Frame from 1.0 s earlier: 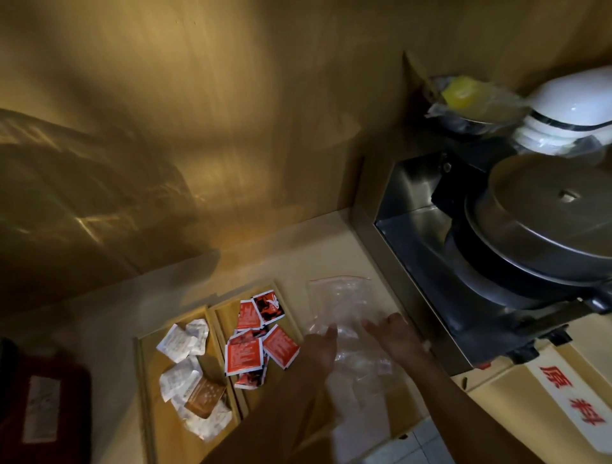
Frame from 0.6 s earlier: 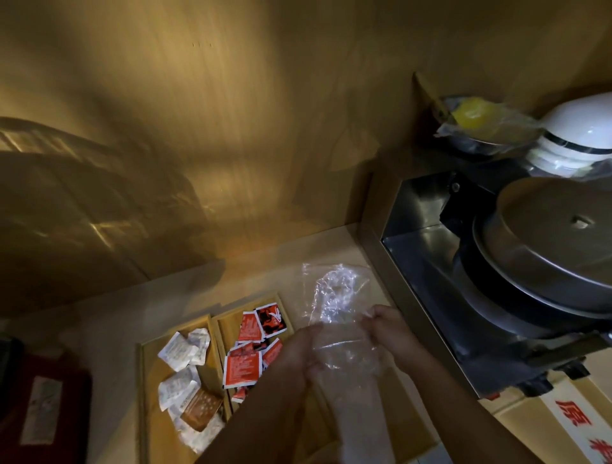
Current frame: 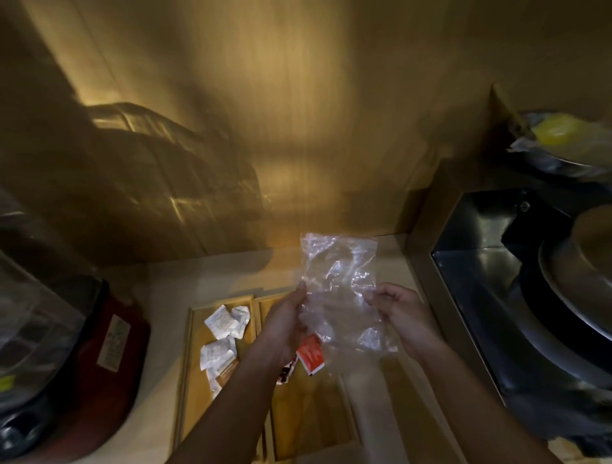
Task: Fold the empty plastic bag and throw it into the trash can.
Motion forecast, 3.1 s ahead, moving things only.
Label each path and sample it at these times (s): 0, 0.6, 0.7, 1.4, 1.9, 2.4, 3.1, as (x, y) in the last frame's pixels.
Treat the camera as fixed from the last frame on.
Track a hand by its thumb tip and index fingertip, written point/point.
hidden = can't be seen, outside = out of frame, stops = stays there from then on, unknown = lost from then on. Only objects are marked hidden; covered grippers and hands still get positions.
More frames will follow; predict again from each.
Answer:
clear plastic zip bag: (344, 294) (319, 306) (314, 311) (310, 328) (323, 331) (317, 377) (185, 449)
left hand: (309, 284)/(321, 297) (273, 298)/(291, 304) (266, 296)/(286, 297) (290, 324)/(296, 315) (282, 346)/(297, 329) (278, 340)/(307, 355) outside/(167, 451)
right hand: (363, 293)/(362, 299) (359, 285)/(355, 291) (347, 289)/(346, 298) (326, 337)/(321, 334) (346, 338)/(333, 320) (357, 344)/(347, 362) (217, 462)/(219, 390)

